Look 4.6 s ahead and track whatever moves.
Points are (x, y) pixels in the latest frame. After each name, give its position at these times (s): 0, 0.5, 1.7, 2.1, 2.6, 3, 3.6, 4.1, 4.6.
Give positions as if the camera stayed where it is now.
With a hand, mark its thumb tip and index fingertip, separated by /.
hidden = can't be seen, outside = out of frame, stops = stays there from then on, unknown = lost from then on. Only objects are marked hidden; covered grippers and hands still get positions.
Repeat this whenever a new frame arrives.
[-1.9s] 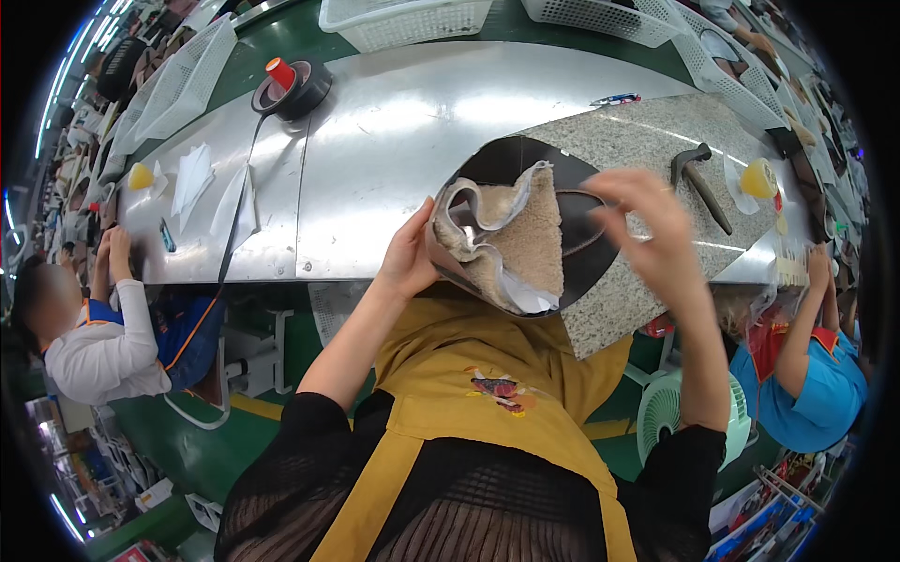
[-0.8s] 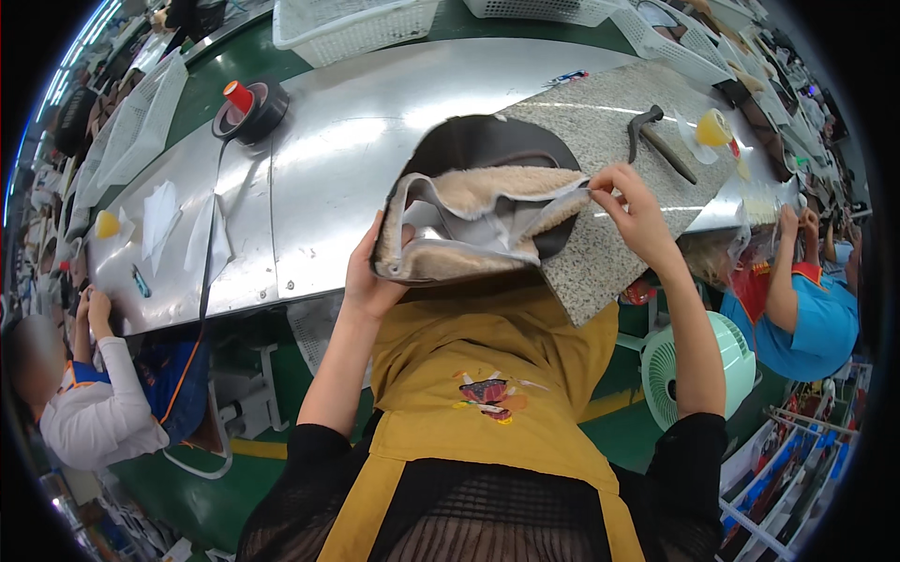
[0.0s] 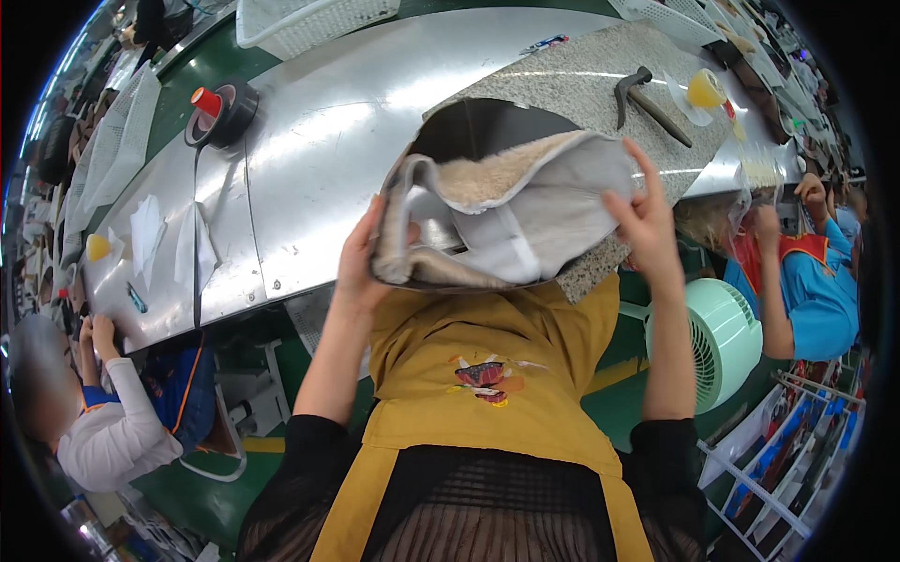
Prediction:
brown fur-lined leather boot upper: (492, 204) (557, 286) (570, 359) (569, 325) (598, 340) (600, 354) (570, 352) (580, 313) (580, 308)
left hand: (373, 205)/(414, 194) (510, 239)/(536, 229) (547, 352)/(553, 334) (552, 282)/(548, 275) (575, 305)/(617, 285) (634, 299)/(629, 288) (602, 282)/(601, 280) (582, 279)/(574, 273) (580, 272)/(585, 265)
right hand: (607, 197)/(620, 146) (694, 237)/(691, 199) (600, 351)/(602, 344) (588, 285)/(590, 286) (598, 283)/(593, 292) (597, 284)/(576, 285) (602, 318)/(597, 319) (610, 284)/(614, 281) (602, 278)/(610, 272)

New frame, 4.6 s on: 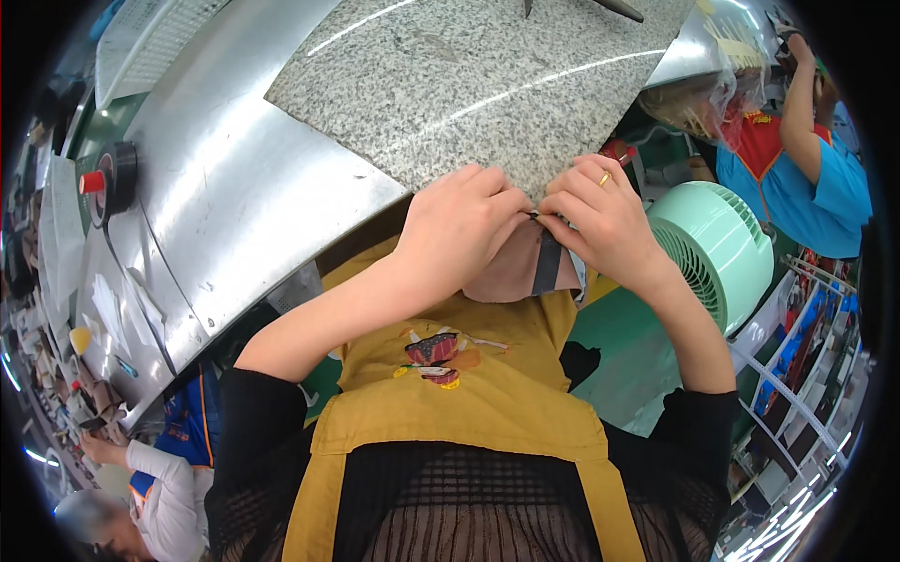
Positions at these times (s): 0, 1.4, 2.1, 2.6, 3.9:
cobbler's hammer: (602, 4) (613, 234) (604, 240) (593, 248) (578, 235)
left hand: (513, 217)/(518, 206) (511, 230)/(531, 223) (495, 226)/(518, 209) (498, 229)/(519, 217) (474, 234)/(497, 221)
right hand: (547, 216)/(556, 208) (607, 259)/(597, 226) (593, 274)/(583, 226) (591, 276)/(585, 230) (580, 269)/(565, 227)

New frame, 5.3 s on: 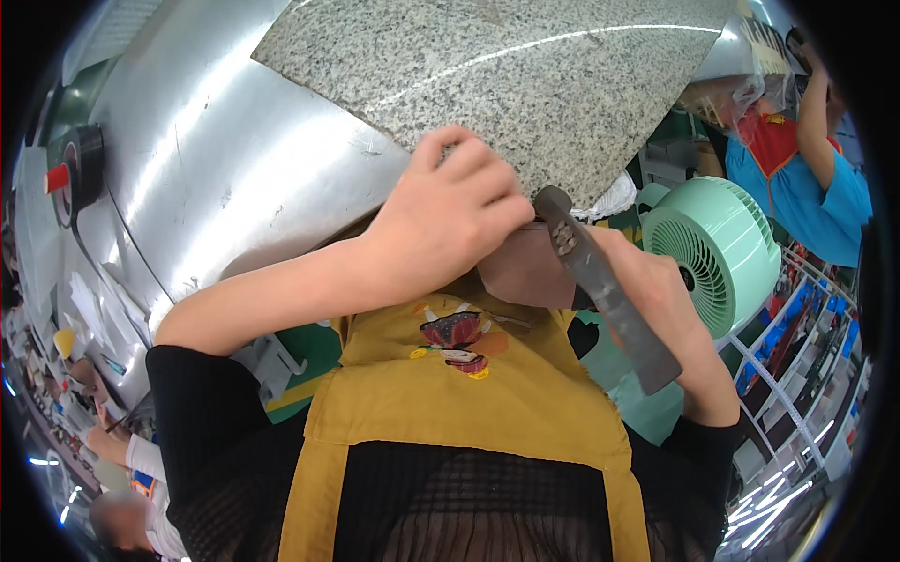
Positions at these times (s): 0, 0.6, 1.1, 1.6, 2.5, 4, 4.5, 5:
brown fur-lined leather boot upper: (529, 264) (542, 260) (539, 260) (524, 262) (564, 267) (559, 266) (541, 266) (543, 270)
cobbler's hammer: (598, 274) (678, 232) (648, 253) (587, 266) (676, 250) (650, 278) (607, 287) (616, 280)
left hand: (491, 220)/(516, 211) (483, 220)/(508, 213) (478, 219)/(498, 215) (484, 219)/(497, 210) (551, 224)/(550, 216) (500, 239)/(533, 225) (495, 234)/(518, 222) (499, 234)/(519, 225)
right hand: (588, 275)/(576, 227) (613, 262)/(600, 233) (602, 267)/(592, 237) (582, 275)/(566, 229) (663, 263)/(634, 236) (618, 286)/(611, 248) (596, 295)/(588, 249) (598, 291)/(593, 253)

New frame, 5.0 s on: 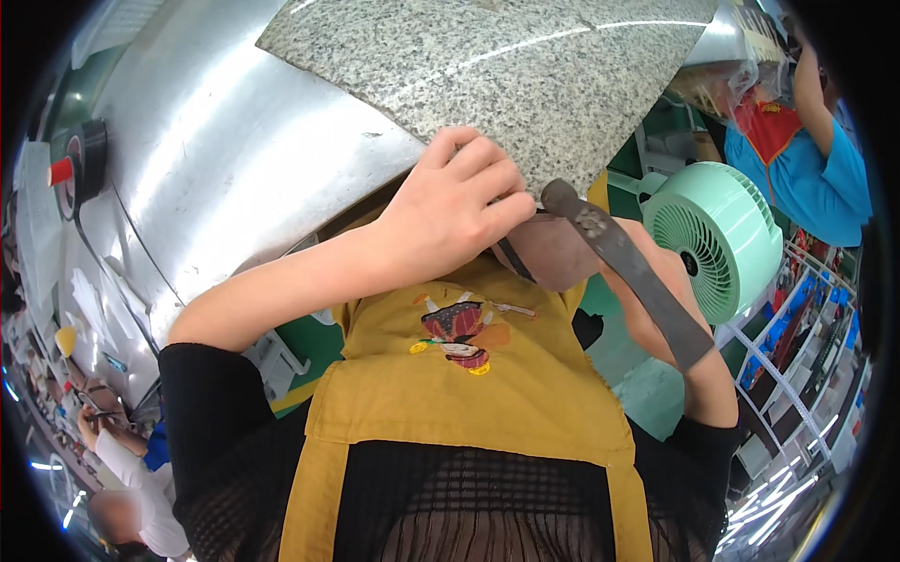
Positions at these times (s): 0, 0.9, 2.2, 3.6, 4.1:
brown fur-lined leather boot upper: (546, 250) (562, 241) (550, 250) (542, 247) (568, 255)
cobbler's hammer: (619, 256) (664, 232) (626, 254) (591, 269) (688, 218)
left hand: (500, 216)/(519, 206) (522, 205)/(546, 193) (506, 215)/(535, 203) (497, 214)/(516, 203) (522, 239)/(525, 225)
right hand: (601, 268)/(594, 229) (636, 245)/(632, 225) (617, 266)/(599, 218) (592, 259)/(578, 221) (678, 231)/(636, 208)

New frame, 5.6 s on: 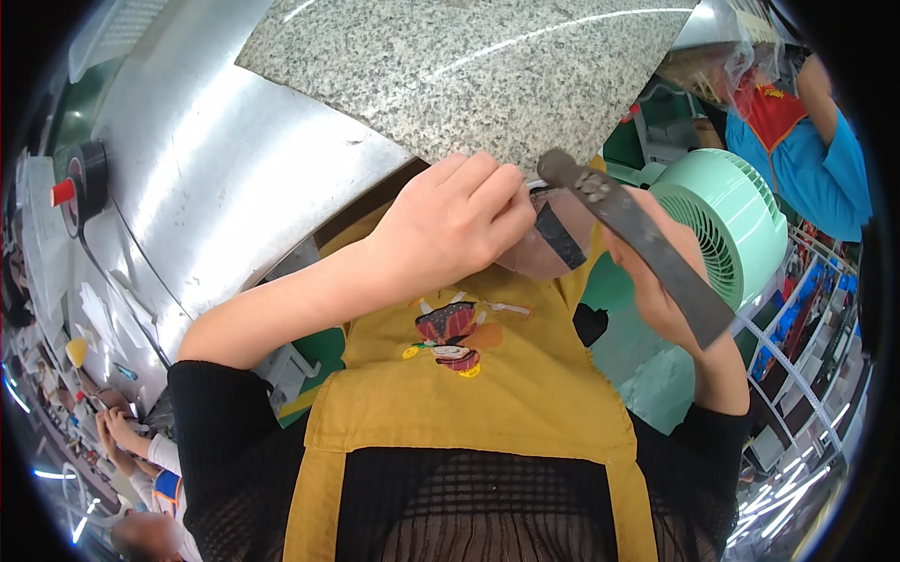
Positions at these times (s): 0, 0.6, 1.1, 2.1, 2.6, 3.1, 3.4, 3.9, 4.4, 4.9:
brown fur-lined leather boot upper: (548, 236) (535, 240) (531, 242) (514, 242) (523, 246) (529, 249) (518, 251) (518, 248) stops
cobbler's hammer: (629, 225) (609, 241) (609, 246) (563, 262) (655, 230) (624, 252) (595, 267) (627, 239) (627, 240) (584, 262)
left hand: (491, 214)/(517, 194) (484, 208)/(506, 195) (478, 209)/(498, 198) (480, 202)/(486, 198) (526, 193)/(531, 185) (503, 211)/(527, 200) (501, 205)/(525, 193) (486, 212)/(523, 200) (485, 206)/(511, 193) (482, 207)/(507, 196)
right hand: (611, 256)/(596, 195) (595, 261)/(581, 205) (594, 255)/(577, 206) (571, 262)/(549, 211) (630, 240)/(623, 212) (617, 265)/(600, 209) (595, 262)/(587, 217) (612, 255)/(597, 212) (606, 265)/(594, 213) (582, 265)/(574, 217)

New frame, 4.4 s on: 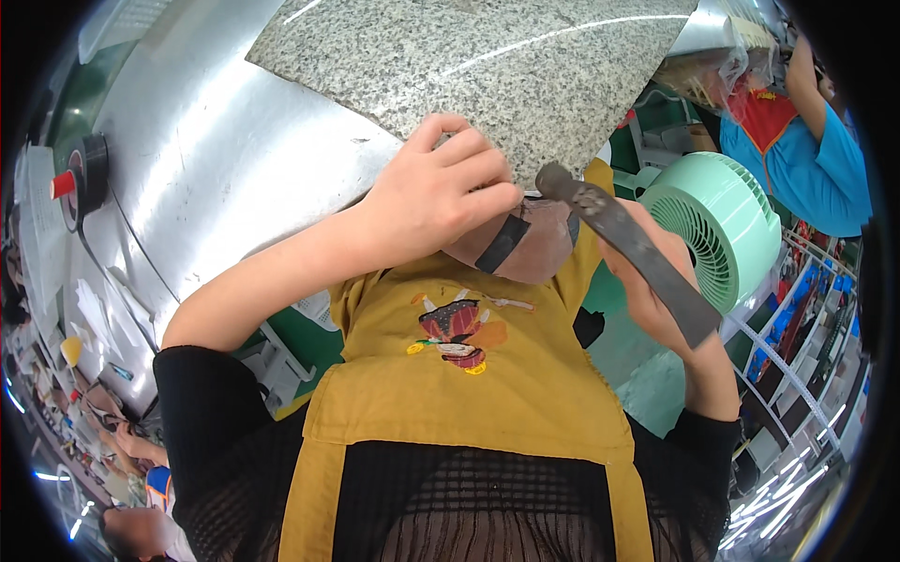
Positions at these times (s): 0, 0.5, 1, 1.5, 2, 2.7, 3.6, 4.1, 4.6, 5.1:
brown fur-lined leather boot upper: (517, 242) (513, 243) (511, 251) (522, 244) (524, 243) (511, 246) (513, 246) (505, 247) (512, 245) (536, 247)
cobbler's hammer: (626, 236) (584, 258) (582, 264) (647, 221) (670, 232) (623, 241) (608, 252) (574, 263) (619, 219) (693, 217)
left hand: (488, 204)/(513, 192) (485, 205)/(509, 194) (478, 208)/(501, 198) (492, 205)/(501, 193) (528, 190)/(527, 183) (490, 208)/(518, 198) (478, 210)/(510, 196) (472, 215)/(500, 199) (490, 210)/(500, 191) (565, 209)/(560, 199)
right hand: (606, 260)/(593, 210) (582, 261)/(575, 213) (569, 269)/(563, 220) (636, 233)/(596, 219) (646, 248)/(626, 230) (597, 264)/(589, 220) (582, 266)/(574, 208) (575, 265)/(557, 213) (599, 240)/(580, 216) (689, 230)/(651, 199)

